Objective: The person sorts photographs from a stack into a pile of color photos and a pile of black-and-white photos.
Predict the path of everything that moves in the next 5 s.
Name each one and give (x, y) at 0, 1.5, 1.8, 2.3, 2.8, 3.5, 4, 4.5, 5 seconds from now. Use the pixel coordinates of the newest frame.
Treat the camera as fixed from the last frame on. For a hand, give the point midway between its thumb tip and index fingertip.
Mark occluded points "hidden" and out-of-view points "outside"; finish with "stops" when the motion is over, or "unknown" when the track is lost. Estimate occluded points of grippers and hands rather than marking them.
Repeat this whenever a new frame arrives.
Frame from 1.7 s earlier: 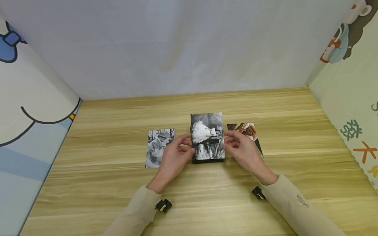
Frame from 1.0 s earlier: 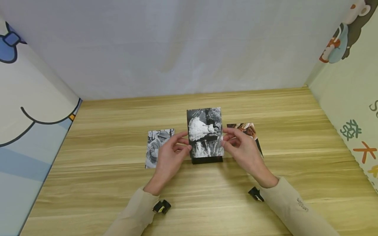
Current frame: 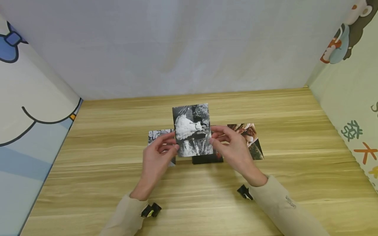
black-and-white photo of woman in white dress: (193, 130) (168, 134) (166, 135) (161, 137) (158, 139) (158, 142) (159, 143) stops
left hand: (176, 139) (153, 143) (150, 144) (147, 145) stops
right hand: (206, 134) (184, 137) (181, 138) (176, 139) (173, 138) (171, 141) stops

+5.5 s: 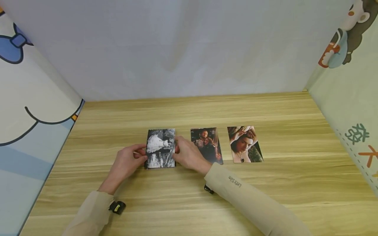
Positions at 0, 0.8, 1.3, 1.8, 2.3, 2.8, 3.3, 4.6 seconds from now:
left hand: (147, 149) (147, 150) (147, 149) (148, 142) (151, 140) (160, 139) (173, 140) (194, 144)
right hand: (173, 144) (173, 145) (173, 145) (175, 143) (181, 141) (190, 140) (201, 140) (212, 142)

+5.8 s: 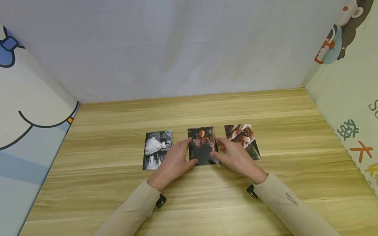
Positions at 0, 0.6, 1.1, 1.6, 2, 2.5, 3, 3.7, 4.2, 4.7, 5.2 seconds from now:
color photo of two people embracing: (203, 146) (203, 145) (202, 143) (203, 141) (203, 140) (205, 140) (209, 137) (216, 137) (223, 135) (231, 133) (236, 133)
left hand: (192, 148) (192, 147) (189, 146) (187, 144) (186, 143) (189, 144) (191, 142) (198, 140) (203, 138) (210, 136) (216, 136)
right hand: (210, 144) (211, 144) (213, 142) (215, 141) (216, 140) (217, 140) (221, 139) (227, 138) (234, 136) (242, 135) (247, 134)

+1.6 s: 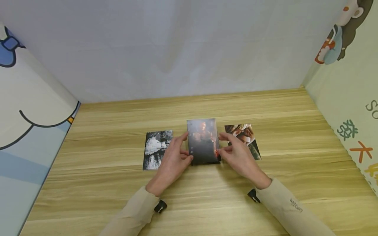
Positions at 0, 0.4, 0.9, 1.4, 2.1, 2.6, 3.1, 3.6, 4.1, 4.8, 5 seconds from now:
color photo of two people embracing: (203, 141) (204, 140) (205, 140) (209, 137) (216, 136) (223, 135) (231, 133) (236, 133) (242, 134) stops
left hand: (188, 144) (187, 143) (189, 144) (192, 142) (198, 140) (204, 138) (211, 136) (217, 136) (222, 137) (225, 137) (225, 138)
right hand: (215, 141) (216, 139) (217, 140) (221, 139) (228, 138) (234, 136) (242, 135) (247, 134) (252, 134) stops

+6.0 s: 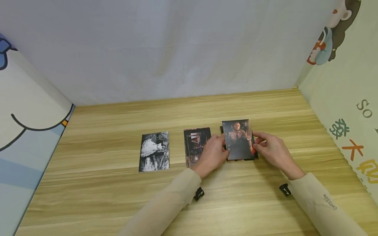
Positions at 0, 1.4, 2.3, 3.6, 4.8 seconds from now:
left hand: (221, 142) (221, 146) (222, 145) (201, 137) (189, 145)
right hand: (248, 138) (245, 140) (247, 139) (235, 135) (214, 143)

